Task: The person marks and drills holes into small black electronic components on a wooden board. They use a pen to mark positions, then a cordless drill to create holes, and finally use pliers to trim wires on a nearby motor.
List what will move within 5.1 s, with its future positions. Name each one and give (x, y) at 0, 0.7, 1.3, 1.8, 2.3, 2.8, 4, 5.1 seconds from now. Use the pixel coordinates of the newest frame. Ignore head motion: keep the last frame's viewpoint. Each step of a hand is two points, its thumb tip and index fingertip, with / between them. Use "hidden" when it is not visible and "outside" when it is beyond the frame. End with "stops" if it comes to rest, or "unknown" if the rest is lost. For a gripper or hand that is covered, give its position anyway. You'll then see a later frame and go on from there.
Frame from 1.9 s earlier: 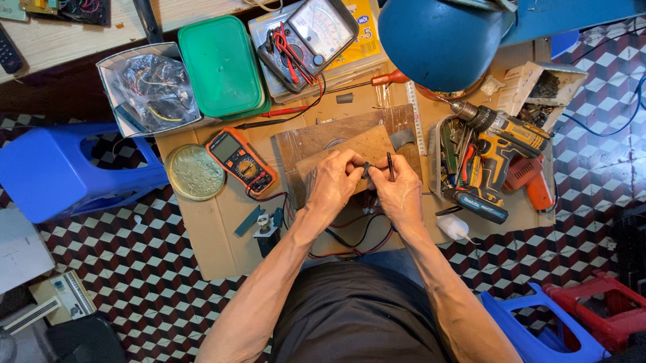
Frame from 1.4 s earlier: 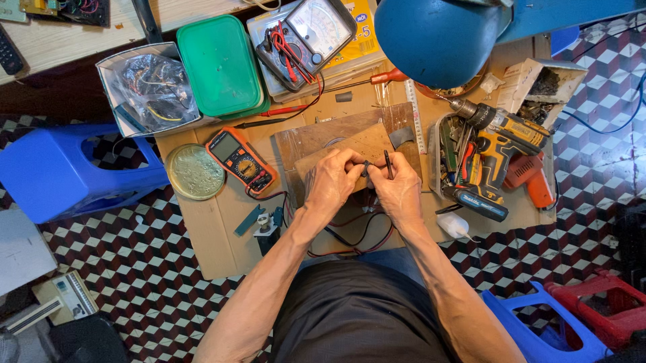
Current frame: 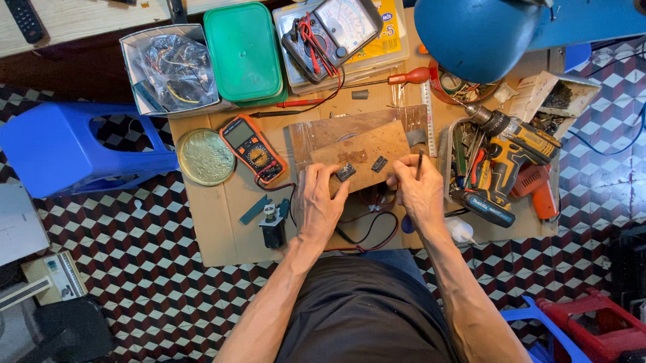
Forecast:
purple-handled screwdriver: (415, 190) (436, 231) (453, 204) (422, 223) (417, 208) (417, 217) (396, 166) (381, 164)
small black switch body: (345, 172) (382, 158) (411, 208) (388, 214) (355, 158) (351, 168) hidden (352, 169)
left hand: (346, 184)/(336, 168) (371, 170)/(370, 150) (398, 214)/(400, 200) (379, 212)/(381, 207) (353, 155)/(351, 154) (381, 207)/(383, 196) (372, 162)/(373, 151) (346, 165)/(343, 162)
right hand: (398, 162)/(398, 165) (414, 216)/(410, 224) (416, 207)/(411, 202) (392, 221)/(387, 218) (399, 197)/(395, 201) (403, 208)/(392, 208) (378, 164)/(387, 158) (361, 164)/(361, 163)

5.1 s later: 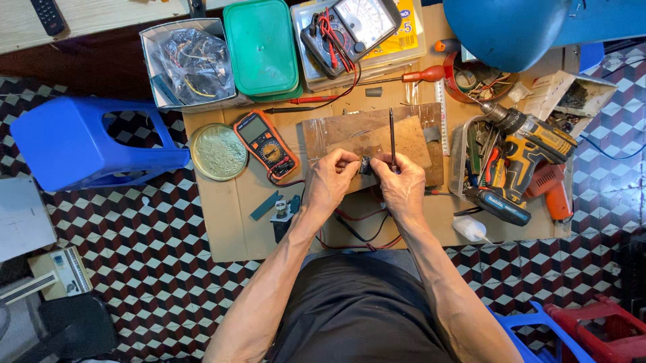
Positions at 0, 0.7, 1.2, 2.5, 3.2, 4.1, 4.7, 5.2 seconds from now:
purple-handled screwdriver: (394, 161) (407, 176) (399, 193) (435, 158) (431, 181) (435, 183) stops
small black switch body: (365, 165) (366, 166) (367, 165) (397, 156) (397, 162) stops
left hand: (358, 162)/(355, 159) (356, 170)/(353, 165) (365, 182)/(361, 166) (382, 167)/(375, 161) (384, 175)/(381, 170) (386, 177)/(381, 173) (390, 177)/(383, 169) (389, 179)/(381, 174)
right hand: (374, 161)/(374, 161) (391, 171)/(386, 172) (380, 191)/(381, 188) (418, 160)/(412, 160) (413, 187)/(412, 182) (417, 189)/(415, 184) stops

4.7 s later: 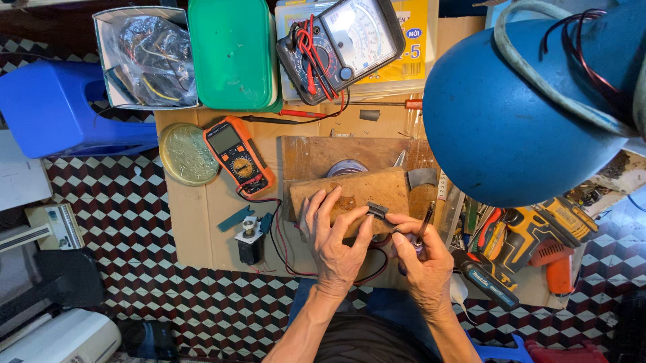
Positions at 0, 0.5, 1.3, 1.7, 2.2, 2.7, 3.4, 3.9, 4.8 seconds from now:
purple-handled screwdriver: (420, 235) (419, 235) (420, 234) (422, 236) (425, 232) (414, 246) (431, 231) (411, 211) (415, 210)
tiny dark switch contact piece: hidden hidden hidden hidden hidden (388, 224) (368, 200) (369, 205) (372, 204)
left hand: (369, 218)/(362, 210) (368, 221)/(359, 214) (370, 217)/(362, 210) (368, 218)/(358, 204) (346, 230)/(344, 217) (375, 223)/(386, 215) (357, 199)/(360, 197) stops
right hand: (398, 237)/(399, 229) (397, 237)/(398, 229) (398, 236)/(399, 227) (400, 231)/(398, 218) (404, 224)/(401, 215) (394, 237)/(402, 216) (422, 223)/(418, 218) (413, 216)/(418, 209) (386, 213)/(381, 209)

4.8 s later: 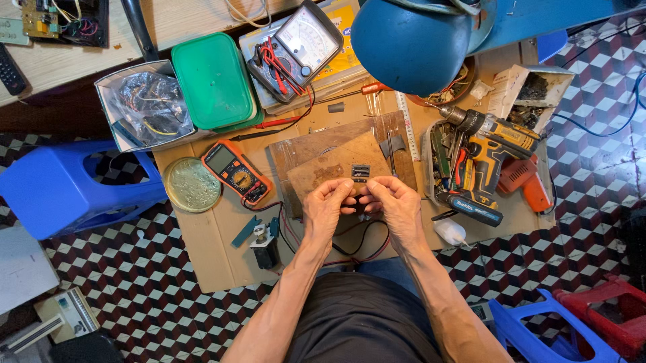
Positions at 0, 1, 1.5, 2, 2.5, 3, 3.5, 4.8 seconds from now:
left hand: (348, 183)/(350, 182) (351, 164)/(351, 157) (360, 172)/(358, 164) (360, 172)/(357, 164) (339, 160)/(338, 148) (358, 177)/(353, 162) (360, 187)/(349, 171) (355, 180)/(354, 162)
right hand: (374, 183)/(369, 183) (370, 179)/(369, 180) (370, 175)/(371, 179) (374, 174)/(372, 178) (388, 187)/(388, 180) (385, 176)/(385, 169) (379, 158)/(378, 151) (367, 171)/(373, 173)

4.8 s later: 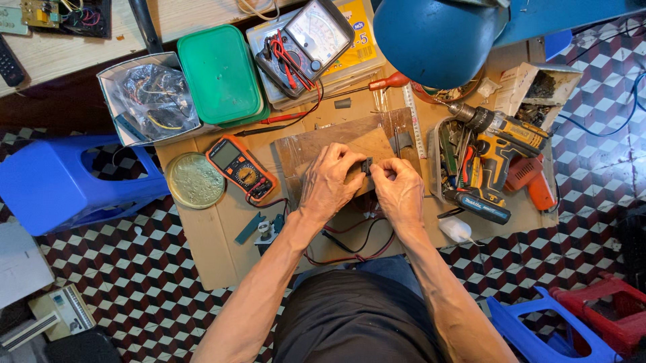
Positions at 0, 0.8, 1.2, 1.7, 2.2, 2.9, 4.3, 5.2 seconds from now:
left hand: (362, 177)/(362, 158) (361, 179)/(358, 153) (360, 181)/(356, 156) (359, 179)/(358, 161) (355, 176)/(356, 159) (357, 171)/(359, 156) (358, 173)/(357, 153) (364, 161)/(363, 156)

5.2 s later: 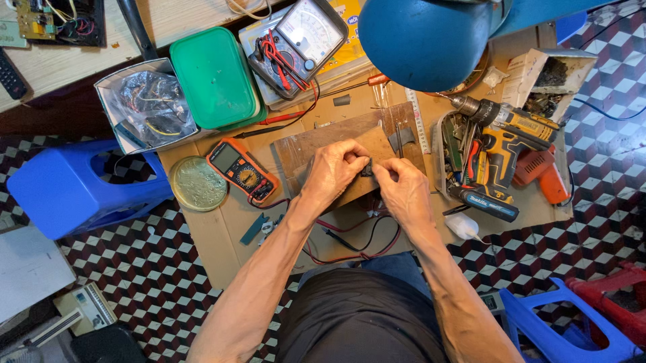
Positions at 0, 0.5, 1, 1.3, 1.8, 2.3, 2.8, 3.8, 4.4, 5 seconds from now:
left hand: (365, 159)/(364, 154) (364, 162)/(361, 154) (364, 161)/(360, 155) (363, 159)/(361, 152) (360, 181)/(358, 158) (362, 182)/(360, 159) (363, 182)/(364, 156) (360, 181)/(358, 154) (361, 168)/(357, 158) (360, 164)/(355, 154)
right hand: (376, 167)/(381, 167) (370, 183)/(376, 171) (369, 174)/(372, 168) (367, 168)/(373, 167) stops

